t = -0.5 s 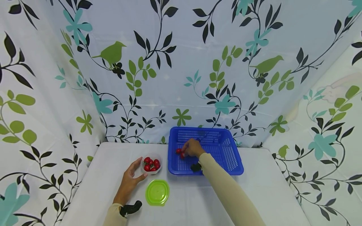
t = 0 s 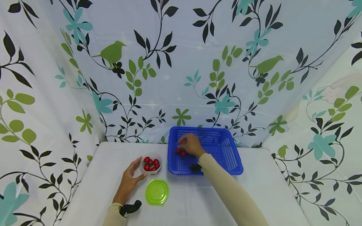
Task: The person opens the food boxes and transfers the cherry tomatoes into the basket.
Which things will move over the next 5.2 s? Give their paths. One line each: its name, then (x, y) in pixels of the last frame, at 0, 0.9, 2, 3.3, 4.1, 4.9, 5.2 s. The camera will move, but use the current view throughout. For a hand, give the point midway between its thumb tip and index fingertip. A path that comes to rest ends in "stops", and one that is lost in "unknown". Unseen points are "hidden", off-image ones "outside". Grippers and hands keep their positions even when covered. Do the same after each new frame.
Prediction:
red cherry tomato: (147, 160) (147, 160) (147, 160) (146, 161) (148, 158) (151, 153) (153, 152)
right hand: (176, 145) (153, 150) (143, 158) (142, 161) (143, 158) (146, 153) (149, 151)

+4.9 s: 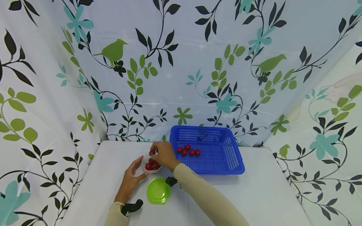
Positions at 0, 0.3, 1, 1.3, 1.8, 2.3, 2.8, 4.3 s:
red cherry tomato: (152, 153) (154, 151) (163, 145) (168, 144) (178, 143) (185, 144) (192, 146) (202, 151)
right hand: (148, 152) (150, 150) (159, 145) (165, 144) (174, 143) (182, 145) (189, 146) (200, 150)

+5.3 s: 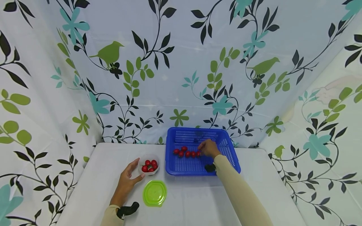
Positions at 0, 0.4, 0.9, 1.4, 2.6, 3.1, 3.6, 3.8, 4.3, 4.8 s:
right hand: (197, 151) (193, 145) (182, 141) (171, 144) (149, 155) (143, 158) (141, 161) (140, 162) stops

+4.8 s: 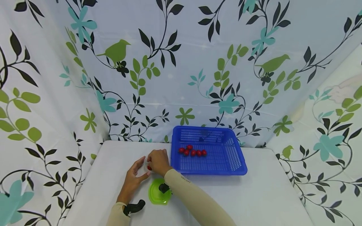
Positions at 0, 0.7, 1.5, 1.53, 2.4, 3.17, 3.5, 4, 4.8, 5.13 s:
red cherry tomato: (150, 167) (149, 164) (155, 154) (156, 153) (178, 146) (197, 146) (202, 147) (207, 149) (209, 151) (210, 153)
right hand: (145, 162) (145, 159) (152, 149) (153, 149) (177, 142) (196, 142) (202, 143) (207, 146) (210, 147) (210, 149)

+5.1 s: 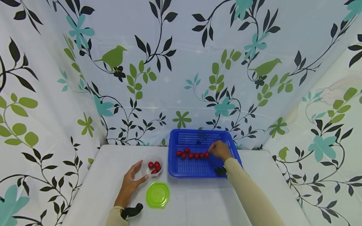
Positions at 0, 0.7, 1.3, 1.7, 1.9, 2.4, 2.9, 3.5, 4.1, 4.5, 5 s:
right hand: (207, 152) (207, 153) (205, 152) (197, 146) (190, 144) (173, 146) (158, 152) (147, 161) (145, 165) stops

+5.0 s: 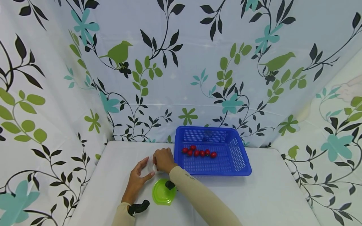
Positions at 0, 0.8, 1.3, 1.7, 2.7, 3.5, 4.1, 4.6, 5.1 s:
red cherry tomato: hidden (153, 162) (153, 158) (157, 156) (170, 151) (185, 151) (188, 152) (191, 155) (192, 157)
right hand: (153, 164) (149, 161) (150, 155) (156, 151) (170, 147) (186, 147) (189, 150) (192, 152) (192, 153)

